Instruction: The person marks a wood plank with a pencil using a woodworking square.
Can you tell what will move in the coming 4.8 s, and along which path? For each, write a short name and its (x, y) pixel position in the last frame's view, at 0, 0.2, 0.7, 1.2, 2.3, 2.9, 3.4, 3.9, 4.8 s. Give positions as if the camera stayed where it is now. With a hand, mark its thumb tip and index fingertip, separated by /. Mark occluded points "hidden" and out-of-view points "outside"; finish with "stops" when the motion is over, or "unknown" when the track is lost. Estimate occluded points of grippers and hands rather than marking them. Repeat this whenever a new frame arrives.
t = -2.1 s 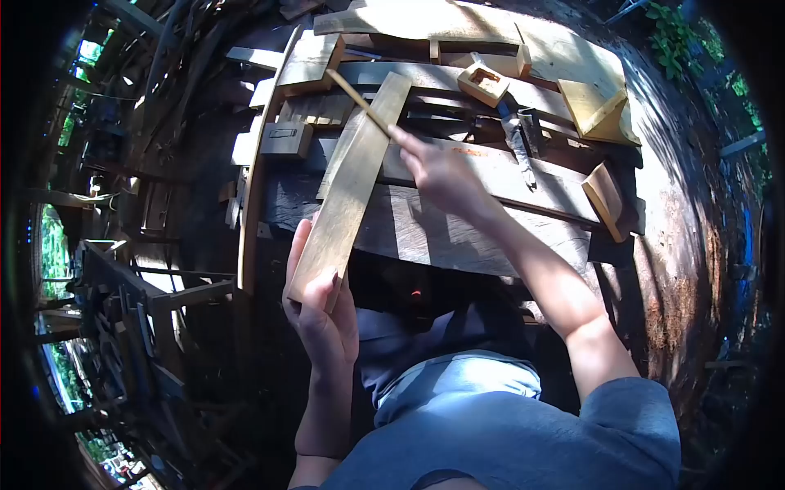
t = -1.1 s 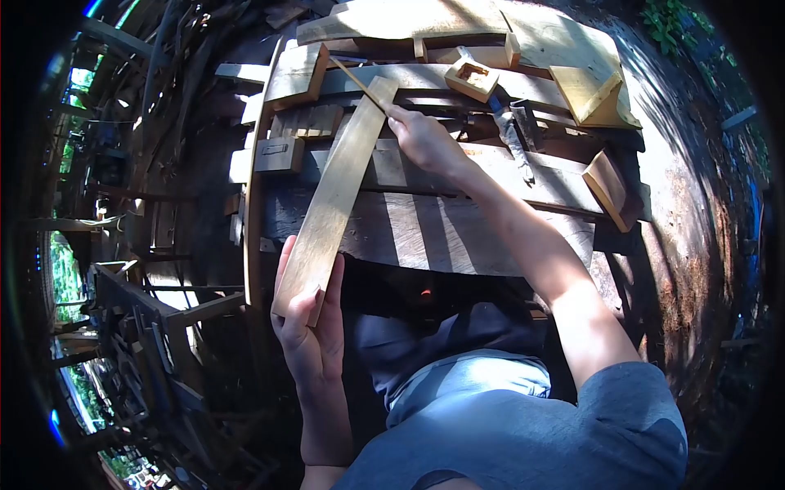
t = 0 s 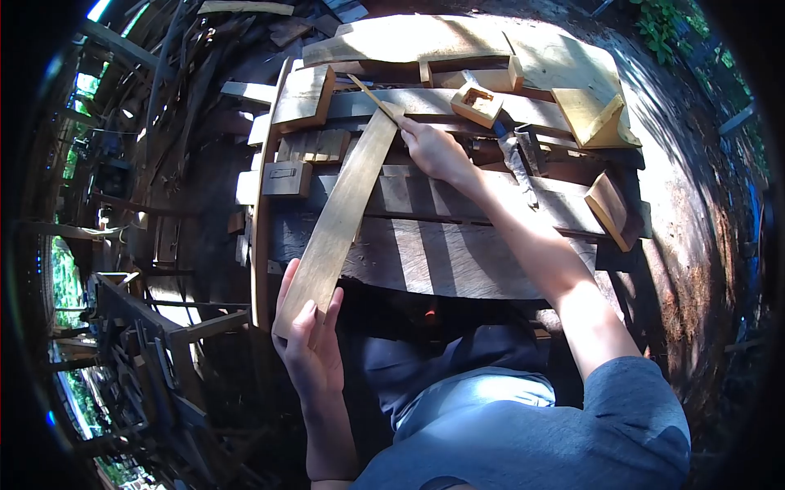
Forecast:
long light wooden plank: (342, 213) (342, 213) (342, 212) (337, 211) (340, 216) (336, 220) (335, 222) (341, 226) (352, 236)
long thin hand file: (378, 102) (365, 132) (375, 119) (372, 116) (391, 99) (384, 113) (366, 129) (348, 185) (346, 198)
left hand: (310, 310)/(291, 263) (303, 312)/(276, 263) (311, 315)/(283, 254) (304, 311)/(276, 252) (311, 314)/(283, 253) (306, 314)/(280, 255) (308, 314)/(281, 257) (319, 316)/(289, 258) (339, 324)/(319, 272)
right hand: (403, 131)/(396, 117) (410, 169)/(398, 150) (416, 161)/(404, 139) (410, 151)/(397, 135) (413, 127)/(411, 116) (413, 152)/(406, 134) (407, 175)/(399, 150) (412, 243)/(397, 208) (406, 263)/(393, 227)

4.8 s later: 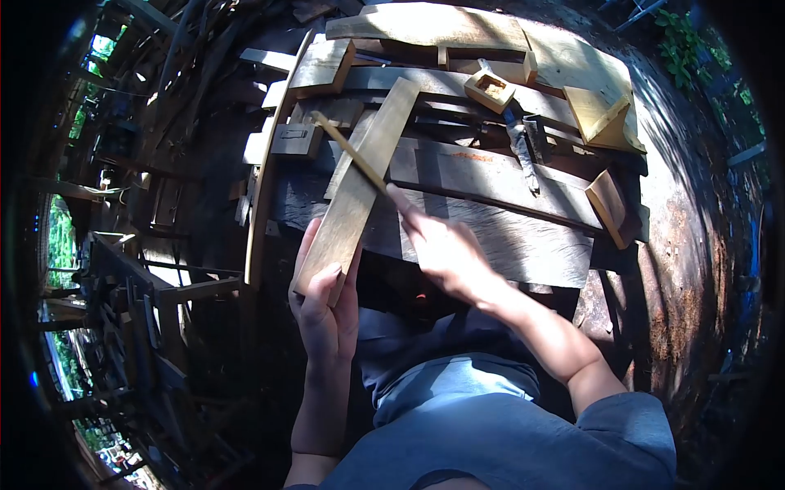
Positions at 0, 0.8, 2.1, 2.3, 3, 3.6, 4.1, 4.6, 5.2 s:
long light wooden plank: (357, 187) (357, 188) (358, 176) (361, 175) (355, 178) (358, 176) (364, 176) (365, 175) (358, 170)
long thin hand file: (355, 156) (384, 104) (390, 113) (406, 79) (402, 79) (376, 101) (387, 97) (397, 88) (407, 82)
left hand: (334, 270)/(319, 222) (333, 275)/(316, 226) (330, 271)/(315, 223) (333, 272)/(315, 224) (330, 269)/(312, 222) (338, 270)/(311, 219) (341, 270)/(311, 219) (343, 273)/(312, 218) (327, 266)/(300, 214)
right hand: (406, 225)/(396, 189) (416, 151)/(411, 124) (427, 163)/(419, 140) (426, 114)/(423, 96) (425, 112)/(423, 97) (416, 146)/(410, 126) (422, 137)/(414, 120) (427, 128)/(420, 115) (430, 116)/(423, 104)

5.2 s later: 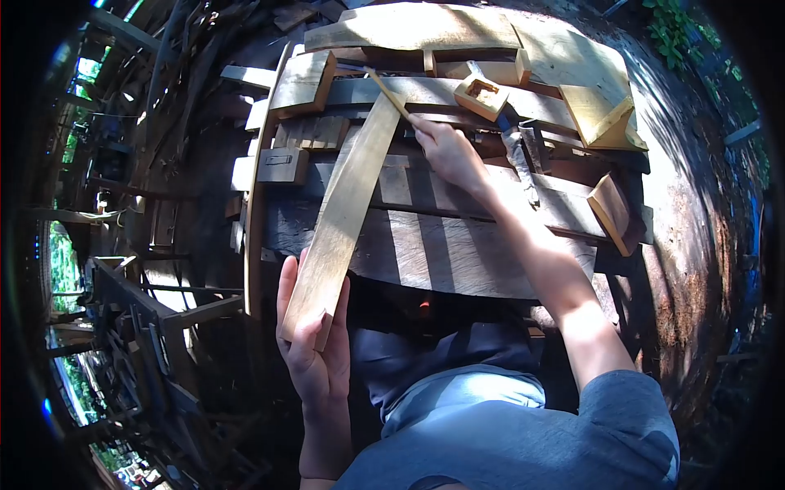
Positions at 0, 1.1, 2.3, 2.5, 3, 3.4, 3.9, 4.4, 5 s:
long light wooden plank: (343, 211) (340, 212) (345, 224) (347, 224) (347, 220) (338, 219) (336, 220) (341, 230) (353, 229)
long thin hand file: (391, 97) (369, 124) (371, 129) (379, 110) (388, 96) (390, 88) (390, 88) (380, 101) (367, 145)
left hand: (321, 319)/(289, 259) (315, 312)/(289, 259) (329, 321)/(313, 268) (332, 322)/(316, 270) (333, 324)/(315, 271) (317, 319)/(304, 269) (312, 316)/(295, 264) (326, 323)/(309, 270) (348, 324)/(324, 274)
right hand: (419, 132)/(410, 118) (414, 171)/(404, 149) (416, 180)/(403, 152) (415, 159)/(405, 135) (417, 132)/(411, 114) (411, 116)/(402, 100) (406, 119)/(402, 103) (406, 130)/(399, 114) (412, 206)/(401, 174)

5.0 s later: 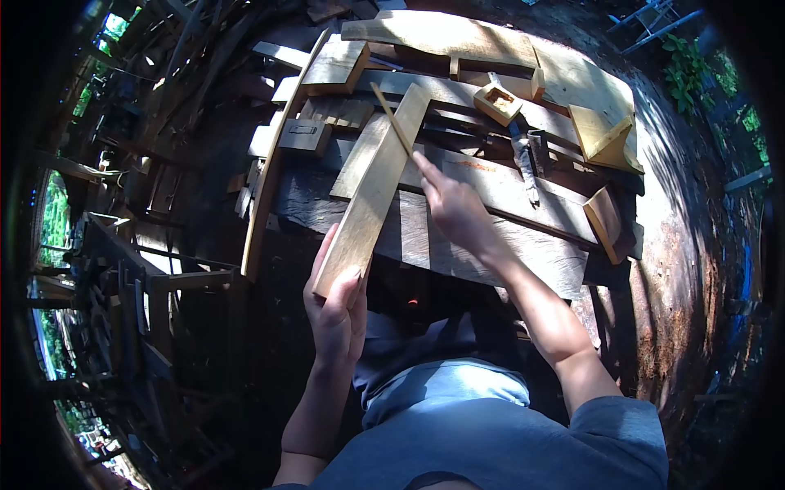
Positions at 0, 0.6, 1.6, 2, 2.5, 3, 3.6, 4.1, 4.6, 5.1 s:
long light wooden plank: (374, 187) (374, 191) (375, 188) (373, 187) (371, 183) (371, 181) (370, 180) (375, 210) (380, 172) (384, 202)
long thin hand file: (395, 122) (374, 170) (387, 132) (414, 99) (416, 93) (420, 92) (426, 84) (483, 101) (518, 171) (447, 172)
left hand: (355, 275)/(337, 228) (358, 276)/(337, 231) (357, 276)/(337, 229) (354, 277)/(336, 228) (347, 273)/(327, 223) (344, 270)/(326, 222) (329, 268)/(323, 228) (220, 276)/(254, 238) (424, 207)/(406, 181) (357, 229)/(396, 203)
right hand: (427, 183)/(420, 154) (414, 245)/(408, 206) (425, 198)/(416, 168) (437, 141)/(432, 123) (436, 130)/(431, 114) (438, 123)/(435, 107) (443, 107)/(440, 107) (499, 146)/(492, 153) (520, 264)/(494, 236) (475, 229)/(478, 201)

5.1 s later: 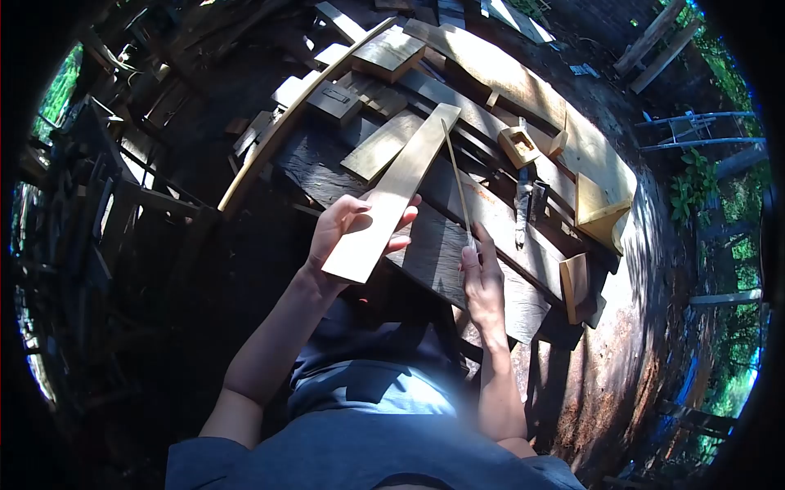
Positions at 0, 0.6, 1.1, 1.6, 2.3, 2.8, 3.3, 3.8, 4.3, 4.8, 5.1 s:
long light wooden plank: (399, 187) (389, 213) (389, 204) (387, 201) (388, 197) (389, 200) (392, 198) (391, 204) (385, 196) (384, 200) (393, 202)
long thin hand file: (459, 186) (408, 151) (419, 130) (427, 122) (414, 129) (410, 127) (410, 131) (422, 123) (420, 128) (397, 132) (385, 177)
left hand: (366, 202)/(408, 194) (358, 226)/(397, 229) (354, 218)/(394, 221) (352, 214)/(391, 216) (350, 214)/(388, 214) (349, 214)/(389, 218) (353, 213)/(392, 219) (356, 217)/(393, 222) (328, 236)/(347, 206) (317, 242)/(346, 225) (335, 247)/(361, 226)
right hand: (466, 245)/(475, 223) (436, 214)/(432, 185) (440, 184)/(436, 163) (443, 171)/(440, 152) (437, 188)/(432, 161) (434, 181)/(431, 159) (432, 196)/(428, 171) (437, 176)/(436, 155) (425, 188)/(431, 160) (411, 201)/(411, 168) (407, 263)/(410, 224)

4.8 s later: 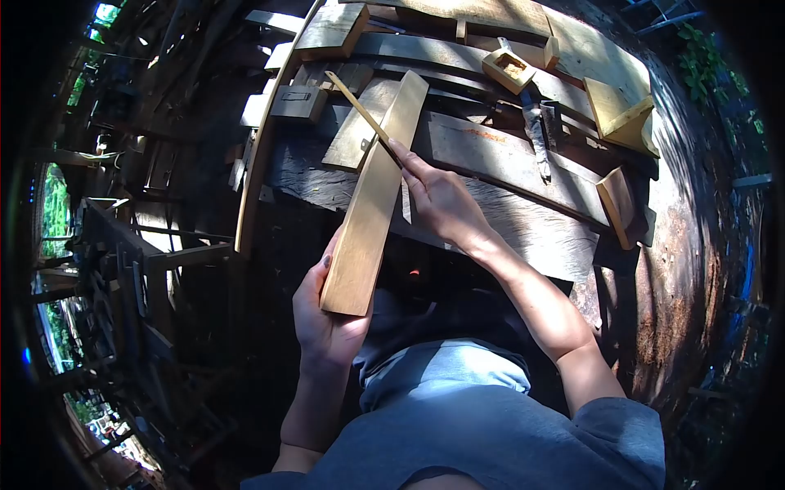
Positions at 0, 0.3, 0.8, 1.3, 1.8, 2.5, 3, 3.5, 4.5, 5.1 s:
long light wooden plank: (375, 190) (384, 189) (387, 187) (383, 190) (388, 195) (390, 195) (386, 193) (384, 193) (388, 171) (393, 171)
long thin hand file: (362, 111) (367, 166) (360, 180) (347, 201) (354, 225) (397, 104) (400, 95) (398, 93) (378, 122) (389, 120)
left hand: (323, 260)/(347, 231) (340, 260)/(362, 227) (339, 256)/(360, 227) (336, 257)/(355, 226) (342, 260)/(361, 229) (346, 259)/(363, 225) (343, 258)/(360, 225) (338, 254)/(355, 220) (351, 198)/(399, 208) (357, 202)/(400, 211)
right hand: (406, 177)/(394, 142) (424, 246)/(412, 204) (426, 264)/(408, 219) (420, 284)/(403, 232) (440, 303)/(412, 259) (433, 160)/(424, 134) (434, 143)/(425, 124) (430, 141)/(424, 119) (454, 198)/(437, 158) (463, 201)/(437, 160)

